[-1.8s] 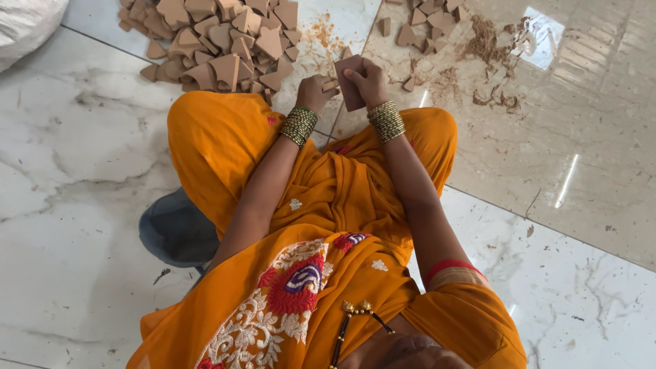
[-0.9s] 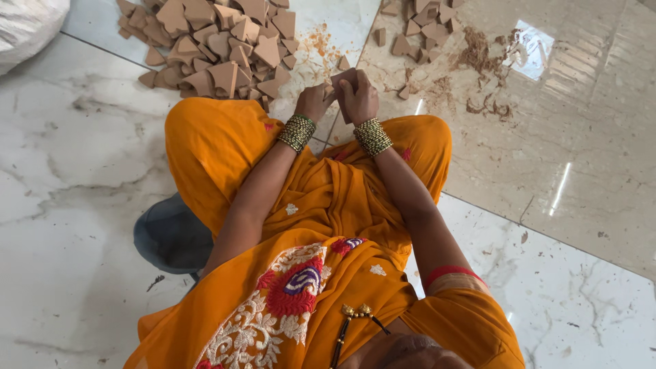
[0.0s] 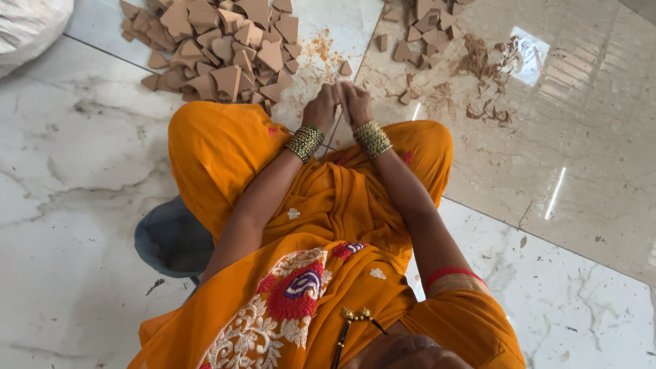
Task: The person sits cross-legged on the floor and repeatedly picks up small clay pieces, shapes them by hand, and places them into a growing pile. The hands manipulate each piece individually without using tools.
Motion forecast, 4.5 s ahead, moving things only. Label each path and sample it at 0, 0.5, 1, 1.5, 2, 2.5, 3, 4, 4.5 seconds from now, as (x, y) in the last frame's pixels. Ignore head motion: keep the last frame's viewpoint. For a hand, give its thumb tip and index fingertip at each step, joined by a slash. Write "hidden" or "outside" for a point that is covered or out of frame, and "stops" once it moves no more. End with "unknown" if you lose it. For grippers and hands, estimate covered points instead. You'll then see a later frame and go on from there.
brown sandpaper piece: (342, 104) (347, 99) (355, 97) (349, 98) (334, 108) (335, 107) (330, 116) (349, 100) (335, 108)
flat tan clay piece: (333, 93) (341, 98) (345, 101) (332, 74) (316, 83) (320, 85) (317, 91) (327, 83) (323, 86)
left hand: (337, 90)/(331, 86) (340, 94)/(336, 93) (350, 105)/(342, 82) (335, 74)/(337, 62) (312, 58)/(320, 81) (320, 63)/(328, 94) (319, 60)/(324, 94) (345, 82)/(335, 71) (328, 86)/(329, 74)
right hand: (342, 70)/(330, 77) (347, 64)/(337, 71) (357, 61)/(348, 62) (349, 60)/(344, 72) (333, 79)/(328, 83) (335, 78)/(330, 80) (323, 85)/(323, 84) (354, 62)/(353, 79) (337, 75)/(338, 76)

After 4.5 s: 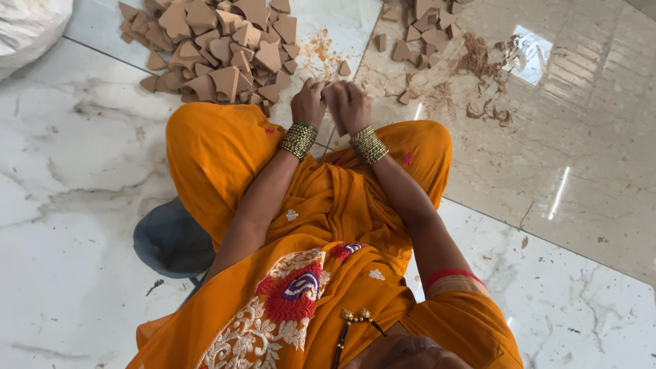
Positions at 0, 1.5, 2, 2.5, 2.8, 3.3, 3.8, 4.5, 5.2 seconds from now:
brown sandpaper piece: (334, 109) (364, 91) (379, 67) (374, 65) (362, 70) (347, 88) (325, 114) (329, 113) (347, 100)
flat tan clay piece: (322, 86) (258, 54) hidden hidden hidden hidden hidden hidden hidden
small chunky clay piece: (379, 42) (379, 42) (379, 42) (381, 40) (373, 55) (316, 86) (312, 85) (318, 90) (320, 90)
left hand: (327, 87)/(328, 74) (256, 42)/(272, 56) (256, 54)/(259, 49) (237, 59)/(221, 56) (290, 55)/(293, 50) (315, 58)/(332, 68) (311, 56)/(317, 39) (318, 61)/(322, 43) (312, 62)/(323, 55)
right hand: (336, 75)/(338, 77) (359, 71)/(369, 63) (378, 43)/(384, 32) (374, 44)/(379, 30) (357, 45)/(362, 34) (349, 67)/(345, 64) (317, 80)/(318, 86) (325, 79)/(326, 88) (353, 59)/(357, 77)

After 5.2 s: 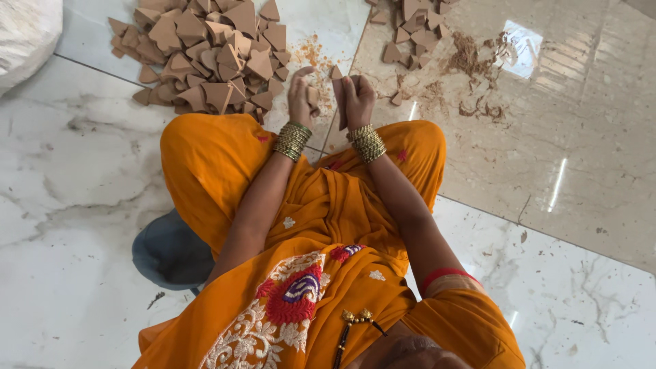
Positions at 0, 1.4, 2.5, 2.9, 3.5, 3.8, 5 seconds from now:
brown sandpaper piece: (340, 104) (330, 111) (343, 104) (337, 109) (324, 119) (331, 113) (362, 91)
small chunky clay piece: (313, 95) (317, 90) (330, 94) (328, 96) (312, 92) (318, 92) hidden
left hand: (303, 67)/(315, 60) (316, 66)/(323, 92) (328, 75)/(333, 80) (324, 70)/(338, 89) (307, 66)/(321, 95) (315, 70)/(326, 94) (230, 57)/(251, 37)
right hand: (344, 63)/(349, 81) (329, 79)/(331, 82) (349, 67)/(352, 83) (335, 74)/(330, 83) (323, 84)/(326, 93) (331, 78)/(331, 90) (376, 47)/(368, 67)

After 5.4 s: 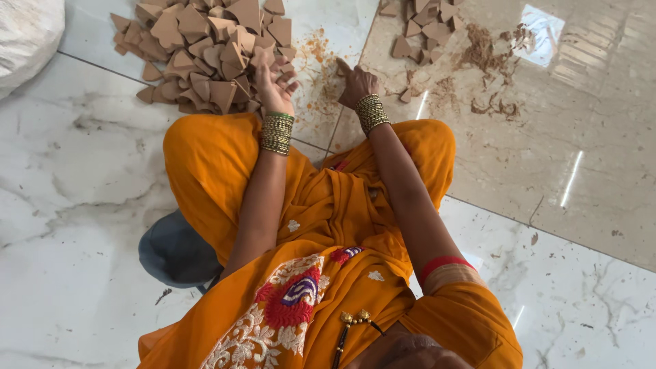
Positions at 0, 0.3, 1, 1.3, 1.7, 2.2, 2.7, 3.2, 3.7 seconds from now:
brown sandpaper piece: (346, 95) (344, 95) (342, 96) (344, 95) (345, 77) (330, 107) (328, 103) (338, 100) (326, 110)
small triangular clay piece: (339, 70) (344, 68) (310, 87) (313, 88) (319, 95) (315, 91) (318, 86) (325, 94) (311, 92)
left hand: (260, 55)/(260, 41) (287, 57)/(290, 50) (304, 52)/(315, 85) (307, 52)/(322, 77) (324, 62)/(336, 62) (314, 60)/(323, 50) (315, 68)/(324, 58) (323, 64)/(332, 53) (302, 59)/(316, 80)
right hand: (343, 78)/(331, 48) (337, 90)/(339, 67) (336, 59)/(328, 59) (335, 74)/(334, 64) (335, 75)/(335, 67) (320, 70)/(318, 78) (328, 66)/(330, 76) (336, 59)/(339, 75) (322, 74)/(326, 85)

